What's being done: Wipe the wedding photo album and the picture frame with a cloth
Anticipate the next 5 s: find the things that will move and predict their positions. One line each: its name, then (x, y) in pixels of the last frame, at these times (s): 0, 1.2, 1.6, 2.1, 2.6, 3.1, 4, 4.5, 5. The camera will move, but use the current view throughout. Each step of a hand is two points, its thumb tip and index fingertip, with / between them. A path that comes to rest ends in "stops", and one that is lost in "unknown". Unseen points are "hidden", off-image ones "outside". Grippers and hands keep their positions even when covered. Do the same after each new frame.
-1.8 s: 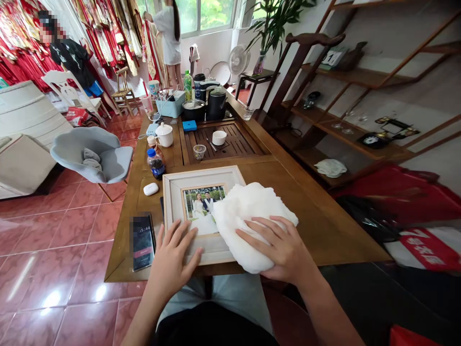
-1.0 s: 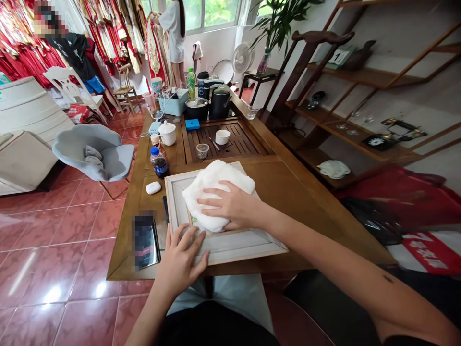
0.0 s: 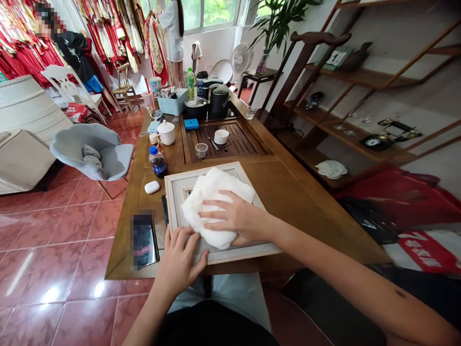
white fluffy cloth: (218, 205) (233, 203) (240, 201) (251, 200) (254, 205) (257, 206) (234, 215) (229, 205) (223, 202)
right hand: (221, 237)/(206, 227) (234, 235)/(219, 224) (239, 233)/(224, 223) (247, 238)/(233, 227) (250, 242)/(237, 230) (253, 243)/(238, 231) (238, 241)/(222, 229) (228, 241)/(211, 229) (223, 233)/(207, 222)

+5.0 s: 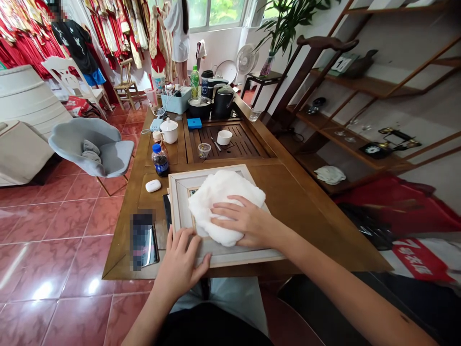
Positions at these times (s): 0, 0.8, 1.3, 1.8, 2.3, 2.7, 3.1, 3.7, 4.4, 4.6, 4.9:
white fluffy cloth: (225, 205) (217, 194) (213, 194) (205, 185) (210, 219) (221, 201) (208, 180) (223, 178) (268, 187) (280, 207) (298, 240)
left hand: (204, 252)/(203, 243) (205, 253)/(205, 244) (209, 256)/(204, 242) (213, 265)/(202, 234) (211, 265)/(202, 233) (212, 264)/(204, 227) (216, 267)/(213, 236) (218, 265)/(215, 238) (222, 268)/(215, 237) stops
right hand: (225, 236)/(209, 224) (213, 221)/(196, 207) (212, 218)/(194, 205) (197, 212)/(181, 198) (213, 258)/(193, 245) (225, 226)/(205, 213) (206, 199)/(187, 191) (221, 200)/(201, 190) (256, 206)/(240, 196) (269, 229)/(249, 215) (294, 264)/(262, 245)

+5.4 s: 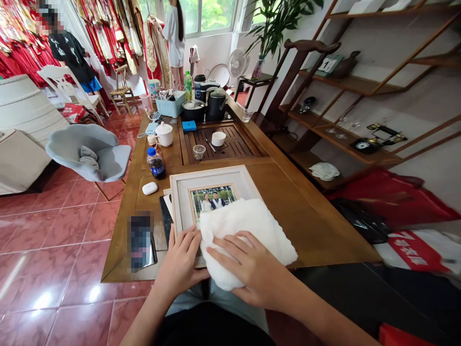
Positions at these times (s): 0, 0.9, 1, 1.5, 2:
white fluffy cloth: (246, 240) (256, 201) (251, 194) (225, 204) (219, 202)
right hand: (227, 277)/(210, 251) (239, 224)/(225, 209) (235, 216)/(221, 201) (222, 233)/(203, 222) (218, 231)/(197, 221)

